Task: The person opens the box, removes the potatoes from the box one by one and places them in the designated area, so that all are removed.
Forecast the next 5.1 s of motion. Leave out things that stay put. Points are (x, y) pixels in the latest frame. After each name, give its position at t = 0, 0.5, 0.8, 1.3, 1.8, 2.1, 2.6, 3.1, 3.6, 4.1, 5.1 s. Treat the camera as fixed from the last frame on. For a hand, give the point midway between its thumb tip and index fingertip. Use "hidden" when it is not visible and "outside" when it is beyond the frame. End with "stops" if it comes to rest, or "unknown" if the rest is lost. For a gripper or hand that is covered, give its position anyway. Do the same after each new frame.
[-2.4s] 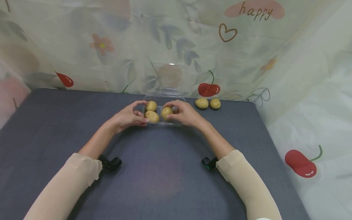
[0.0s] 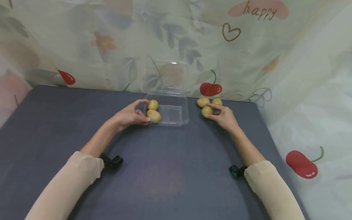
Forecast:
right hand: (205, 110) (205, 111) (205, 110) (207, 106) (200, 103) (193, 100) (182, 97) (169, 98) (162, 100) (155, 103) (153, 104)

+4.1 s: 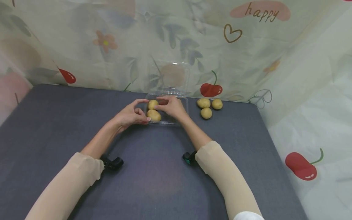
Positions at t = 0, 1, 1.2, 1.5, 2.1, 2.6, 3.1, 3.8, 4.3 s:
small oval yellow potato: (153, 105) (154, 105) (156, 104) (161, 104) (167, 103) (176, 102) (185, 104) (204, 105) (212, 108)
right hand: (156, 103) (153, 104) (155, 104) (159, 103) (165, 103) (174, 103) (184, 103) (202, 104) (210, 106)

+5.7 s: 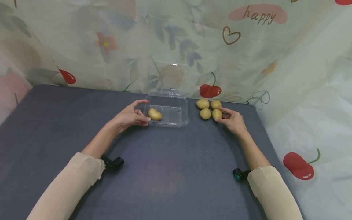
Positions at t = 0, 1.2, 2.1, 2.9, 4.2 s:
right hand: (215, 113) (219, 108) (208, 105) (192, 104) (164, 107)

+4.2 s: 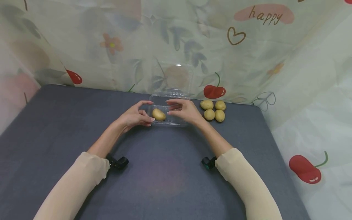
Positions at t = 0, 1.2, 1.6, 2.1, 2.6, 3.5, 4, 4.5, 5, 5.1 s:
oblong yellow potato: (159, 114) (159, 115) (160, 114) (164, 111) (172, 108) (185, 107) (196, 109) (208, 113) (213, 117) (214, 118)
right hand: (168, 108) (158, 113) (158, 113) (162, 110) (170, 107) (184, 105) (195, 108) (206, 111) (212, 116) (213, 116)

